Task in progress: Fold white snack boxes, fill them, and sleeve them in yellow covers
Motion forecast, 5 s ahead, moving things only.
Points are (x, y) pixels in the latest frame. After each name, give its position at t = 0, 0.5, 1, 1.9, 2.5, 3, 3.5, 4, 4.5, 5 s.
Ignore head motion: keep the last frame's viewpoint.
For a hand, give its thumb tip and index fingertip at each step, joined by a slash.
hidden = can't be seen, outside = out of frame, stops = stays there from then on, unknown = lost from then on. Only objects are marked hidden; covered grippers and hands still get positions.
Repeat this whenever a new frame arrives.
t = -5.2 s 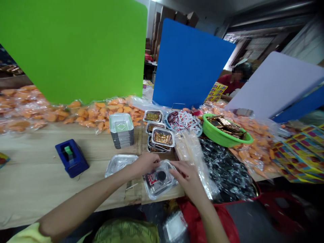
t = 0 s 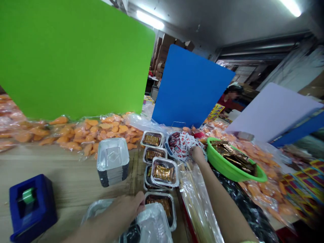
foil tray: (148, 228) (148, 240) outside outside outside outside outside outside (160, 209) (162, 211)
green basin of gold packets: (234, 161) (234, 161) (234, 161) (234, 161) (241, 173) (244, 177) stops
gold foil packet: hidden hidden hidden hidden hidden (191, 234) outside outside (159, 211) (164, 211)
black round item in clear wrap: (133, 234) (137, 241) outside outside outside outside outside hidden hidden hidden
red and white sachets: hidden (174, 221) outside outside outside outside (154, 236) (152, 227) (162, 197) (162, 194)
left hand: (142, 205)/(141, 210) (146, 210)/(144, 209) (144, 222)/(140, 226) (146, 222)/(142, 224) (148, 224)/(144, 226) (147, 221)/(145, 221) (150, 229)/(147, 227) (151, 222)/(150, 221) (109, 204)/(117, 193) (108, 201)/(109, 203)
right hand: (187, 149)/(189, 151) (174, 212)/(166, 205) (225, 209)/(219, 204) (239, 180)/(235, 176) (249, 174)/(251, 174) (206, 232)/(203, 215) outside outside (168, 224)/(154, 214) (182, 211)/(179, 196)

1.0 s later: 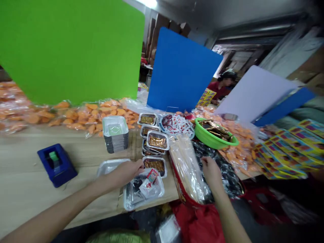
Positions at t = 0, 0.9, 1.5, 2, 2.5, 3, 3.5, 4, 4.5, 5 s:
foil tray: (144, 188) (144, 189) (145, 190) (147, 189) (147, 194) (148, 190) (155, 165) stops
foil tray: (112, 173) (112, 173) (112, 173) (112, 173) (112, 173) (112, 173) (112, 173) (112, 173) (119, 170) (134, 171)
green basin of gold packets: (215, 134) (215, 134) (219, 141) stops
gold foil packet: hidden hidden hidden (174, 169) (151, 191) (147, 189) (154, 166) (158, 164) stops
red and white sachets: (149, 182) (151, 183) (152, 183) (152, 182) (151, 177) (149, 173) (156, 157) stops
left hand: (143, 168)/(140, 172) (145, 169)/(142, 172) (146, 170)/(143, 173) (145, 169)/(144, 171) (147, 173)/(146, 174) (148, 169)/(148, 170) (116, 162)/(121, 156) (115, 160)/(116, 163) (117, 157)/(119, 159) (131, 160)/(131, 167)
right hand: (203, 162)/(199, 161) (216, 144)/(214, 143) (225, 140)/(227, 140) (183, 164)/(184, 160) (160, 187)/(154, 180) (147, 208)/(143, 191) (161, 173)/(150, 168) (169, 158)/(167, 149) (169, 127)/(173, 125) (175, 130)/(176, 131)

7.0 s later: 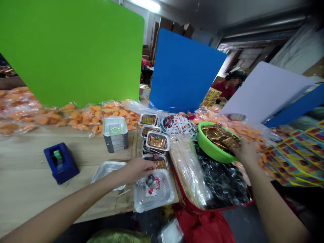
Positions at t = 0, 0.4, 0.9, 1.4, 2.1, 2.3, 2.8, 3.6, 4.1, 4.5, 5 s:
foil tray: (153, 190) (154, 188) (142, 202) (155, 167) (153, 165) (151, 168) (156, 166) stops
foil tray: (108, 175) (108, 175) (108, 175) (108, 175) (108, 175) (108, 175) (108, 175) (108, 175) (122, 160) (129, 152) (133, 154)
gold foil packet: hidden (207, 149) (139, 201) (154, 167) (151, 166) (150, 169) (154, 166) (157, 167) stops
left hand: (153, 172)/(154, 174) (154, 168)/(153, 169) (146, 180)/(145, 183) (124, 161)/(127, 160) (117, 161)/(117, 163) (117, 161)/(117, 162) (118, 162)/(116, 163) (116, 160)/(116, 163) (119, 153)/(119, 158) (127, 150)/(125, 156) (131, 148)/(130, 154)

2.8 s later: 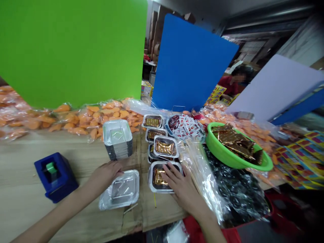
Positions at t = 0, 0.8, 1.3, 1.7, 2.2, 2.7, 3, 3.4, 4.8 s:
foil tray: (120, 190) (120, 190) (128, 175) (136, 167) (141, 170) (168, 186) (167, 195) (170, 206) (176, 222)
gold foil packet: hidden hidden hidden hidden hidden hidden (232, 138) (235, 163) outside
red and white sachets: hidden hidden hidden hidden (181, 117) (162, 182) (161, 191) (162, 199) (166, 214)
left hand: (122, 172)/(120, 174) (119, 170)/(120, 174) (123, 164)/(123, 169) (132, 161)/(130, 167) (137, 158)/(135, 165) (160, 162)/(157, 167) (160, 167)/(157, 172) (164, 174)/(160, 179) (169, 190)/(166, 193)
right hand: (168, 190)/(160, 174) (171, 187)/(171, 168) (172, 127)/(175, 127) (173, 126)/(174, 123) (181, 118)/(178, 117) (205, 142)/(201, 138) (228, 139)/(233, 139) (245, 156)/(241, 155) (206, 205)/(196, 186)

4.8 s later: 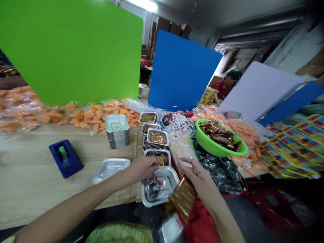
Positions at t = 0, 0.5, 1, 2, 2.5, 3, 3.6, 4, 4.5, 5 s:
foil tray: (160, 186) (154, 203) (164, 187) hidden hidden hidden hidden (161, 188) stops
foil tray: (111, 171) (111, 171) (111, 171) (140, 155) (145, 147) (144, 149) (153, 154) (158, 152) (161, 161) (168, 168)
gold foil packet: (184, 197) (153, 198) (163, 185) hidden hidden hidden hidden (162, 184) stops
red and white sachets: hidden hidden hidden hidden hidden hidden (185, 121) (172, 137) (161, 157) (168, 164)
left hand: (157, 166)/(155, 170) (152, 180)/(150, 184) (117, 159)/(120, 158) (135, 143)/(135, 146) (139, 139)/(139, 143) (139, 141)/(139, 145) (148, 143)/(147, 145) (153, 141)/(152, 144) (157, 147)/(155, 150) (164, 154)/(162, 157)
right hand: (180, 167)/(178, 161) (150, 233)/(148, 206) (163, 201)/(155, 193) (172, 128)/(176, 127) (167, 120)/(169, 118) (172, 114)/(172, 116) (184, 114)/(188, 120) (167, 126)/(168, 132) (223, 141)/(223, 145) (209, 163)/(209, 160)

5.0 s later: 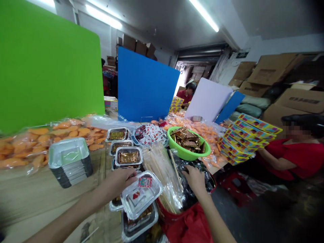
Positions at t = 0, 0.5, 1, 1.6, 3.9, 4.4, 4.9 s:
foil tray: (141, 194) (155, 183) (149, 187) (139, 211) hidden hidden hidden
stack of foil trays: (71, 162) (71, 162) (71, 162) (71, 162) (73, 163) (47, 153) (6, 135)
gold foil packet: hidden hidden (187, 140) (137, 207) hidden hidden hidden
black round item in clear wrap: hidden (156, 175) (146, 184) hidden hidden hidden hidden
red and white sachets: (142, 187) (154, 179) (154, 184) hidden hidden hidden hidden
left hand: (136, 177)/(135, 181) (149, 169)/(148, 172) (143, 173)/(142, 174) (138, 189)/(137, 191) (65, 157)/(75, 168) unknown
right hand: (183, 171)/(183, 168) (174, 160)/(173, 154) (191, 143)/(188, 143) outside/(135, 210) (81, 159)/(79, 163) (44, 163)/(48, 163) outside/(40, 134)

